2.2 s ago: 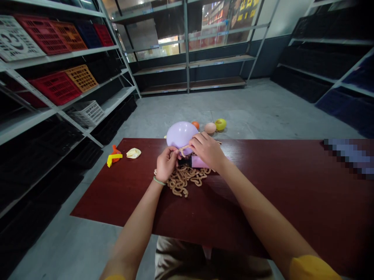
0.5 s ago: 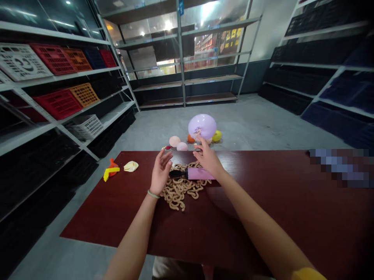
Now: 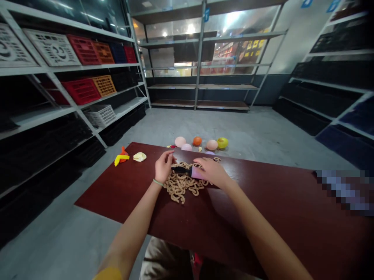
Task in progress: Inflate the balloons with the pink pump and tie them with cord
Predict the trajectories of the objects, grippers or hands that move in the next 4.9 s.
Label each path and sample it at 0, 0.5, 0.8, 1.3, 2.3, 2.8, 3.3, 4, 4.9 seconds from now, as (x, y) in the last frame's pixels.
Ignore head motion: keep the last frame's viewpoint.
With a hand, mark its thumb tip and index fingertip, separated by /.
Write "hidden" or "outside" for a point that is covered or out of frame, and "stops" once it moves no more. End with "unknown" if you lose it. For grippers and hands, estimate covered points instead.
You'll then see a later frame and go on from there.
pale yellow balloon: (140, 157) (140, 156) (140, 157) (156, 158) (172, 156) (171, 154) (174, 154) (174, 153) (175, 149)
pink hand pump: (197, 173) (190, 169) (177, 169) (190, 171) (205, 171) (201, 173) (200, 172) (198, 170) (204, 171)
left hand: (171, 154)/(173, 151) (142, 158)/(143, 152) (142, 159)/(139, 155) (155, 161)/(154, 161) (165, 151)/(166, 147) (169, 153)/(169, 149) (176, 155)/(174, 149) (182, 158)/(169, 148) (181, 140)/(186, 148)
right hand: (196, 168)/(193, 162) (196, 175)/(192, 163) (181, 175)/(179, 163) (196, 178)/(194, 164) (208, 179)/(208, 164) (206, 181)/(204, 167) (205, 181)/(204, 167) (203, 179)/(202, 165) (207, 179)/(209, 167)

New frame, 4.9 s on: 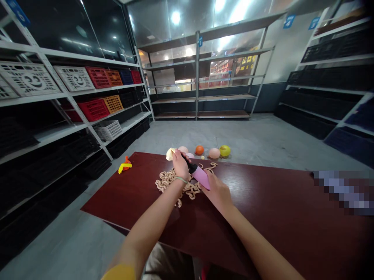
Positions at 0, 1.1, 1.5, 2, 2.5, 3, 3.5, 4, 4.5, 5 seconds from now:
pale yellow balloon: (171, 154) (157, 132) (165, 139) (136, 139) (136, 137) (154, 150) (157, 156) (145, 149) (134, 133) (151, 135)
left hand: (176, 146)/(181, 153) (171, 137)/(175, 144) (179, 147)/(182, 153) (155, 142)/(158, 147) (155, 141)/(157, 147) (171, 153)/(173, 159) (175, 158)/(177, 162) (165, 147)/(167, 151) (158, 135)/(161, 141) (168, 140)/(170, 146)

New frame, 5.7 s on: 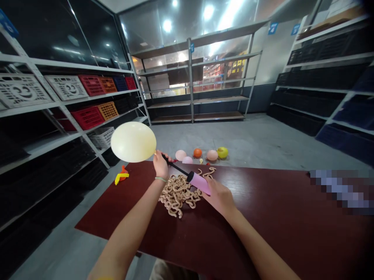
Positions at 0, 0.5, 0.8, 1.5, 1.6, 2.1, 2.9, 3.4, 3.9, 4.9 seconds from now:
pale yellow balloon: (133, 142) (200, 132) (145, 127) (138, 156) (153, 174) (122, 154) (141, 149) (132, 142) (149, 145) (175, 150)
pink hand pump: (196, 180) (206, 179) (201, 178) (212, 175) (210, 178) (211, 171) (206, 177) (205, 176) (201, 177) (196, 182)
left hand: (158, 149)/(161, 154) (195, 149)/(196, 156) (174, 135)/(176, 142) (168, 160)/(172, 163) (178, 167)/(181, 170) (158, 157)/(160, 160) (172, 155)/(175, 159) (157, 148)/(160, 153) unknown
right hand: (205, 190)/(203, 179) (204, 188)/(209, 178) (200, 189)/(204, 178) (220, 182)/(217, 169) (218, 184)/(214, 171) (221, 181)/(218, 168) (213, 186)/(211, 173) (213, 185)/(210, 172) (213, 185)/(211, 173) (209, 187)/(208, 177)

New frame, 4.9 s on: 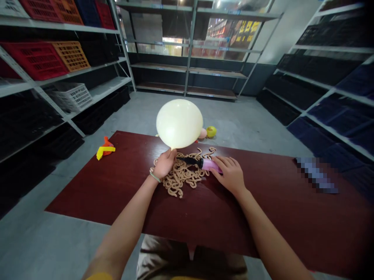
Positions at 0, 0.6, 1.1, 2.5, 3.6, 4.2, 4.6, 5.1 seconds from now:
pale yellow balloon: (179, 124) (189, 128) (195, 136) (195, 136) (193, 136) (197, 138) (199, 139) (205, 141)
pink hand pump: (208, 165) (207, 166) (213, 170) stops
tan cord piece: hidden hidden hidden hidden (206, 150) (203, 148) (226, 125) (188, 134)
left hand: (175, 149)/(174, 159) (180, 155)/(179, 159) (184, 159)/(182, 161) (183, 154)/(184, 157) (183, 154)/(184, 158) (183, 154)/(184, 158) (188, 158)/(188, 159) (188, 159)/(189, 159)
right hand: (212, 167)/(212, 157) (211, 162)/(212, 148) (187, 157)/(177, 151) (197, 166)/(189, 162) (216, 137)/(217, 136) (217, 137)/(216, 136) (238, 93)/(241, 95) (192, 112)/(194, 113)

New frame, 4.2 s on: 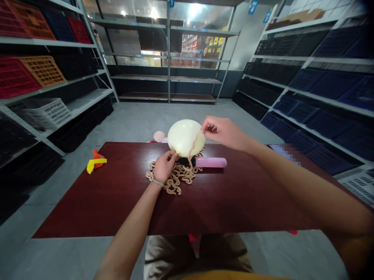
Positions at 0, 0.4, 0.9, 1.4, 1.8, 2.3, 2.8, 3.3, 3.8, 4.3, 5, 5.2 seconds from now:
pale yellow balloon: (186, 138) (188, 139) (194, 140) (190, 142) (183, 139) (194, 130) (208, 127) (209, 138) (214, 138) (211, 140) stops
tan cord piece: (193, 145) (208, 121) (178, 134) (169, 139) (183, 151) (191, 153) (204, 147) (208, 152) (214, 154) (214, 155) (203, 164) (210, 160)
left hand: (177, 155)/(178, 158) (181, 157)/(182, 158) (181, 158)/(182, 158) (179, 157)/(180, 157) (174, 153)/(174, 153) (183, 148)/(184, 152) (198, 147)/(198, 150) (200, 154)/(198, 150) (206, 160)/(210, 158) (208, 155)/(207, 162) (208, 162)/(205, 164) (206, 162)/(205, 163)
right hand: (203, 133)/(202, 133) (212, 96)/(215, 98) (179, 115)/(181, 115) (175, 123)/(175, 124) (195, 153)/(195, 154) (196, 156)/(199, 155) unknown

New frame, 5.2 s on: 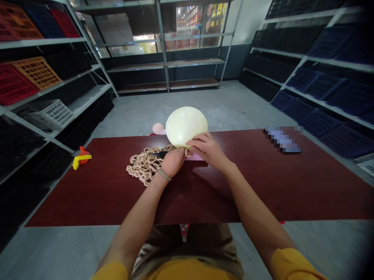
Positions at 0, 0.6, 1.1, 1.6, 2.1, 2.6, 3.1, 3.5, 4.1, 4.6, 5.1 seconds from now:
pale yellow balloon: (186, 127) (182, 128) (177, 127) (177, 126) (184, 127) (184, 126) (179, 126) (178, 126) (183, 126) (186, 126) (182, 126)
left hand: (186, 153)/(186, 153) (186, 154)/(188, 154) (181, 149)/(184, 151) (181, 148)/(185, 149) (184, 147)/(184, 147) (187, 154)/(188, 153) (182, 151)/(181, 148) (182, 149)/(179, 147) (184, 149)/(184, 149) (182, 146)/(183, 147) (179, 142)/(176, 147)
right hand: (193, 146)/(186, 146) (192, 150)/(191, 152) (187, 150)/(187, 148) (190, 148)/(190, 150) (193, 147)/(194, 150) (190, 148)/(187, 149) (186, 150)/(187, 153) (186, 148)/(185, 149) (186, 149)/(187, 151) (191, 147)/(192, 150) (194, 146)/(193, 148)

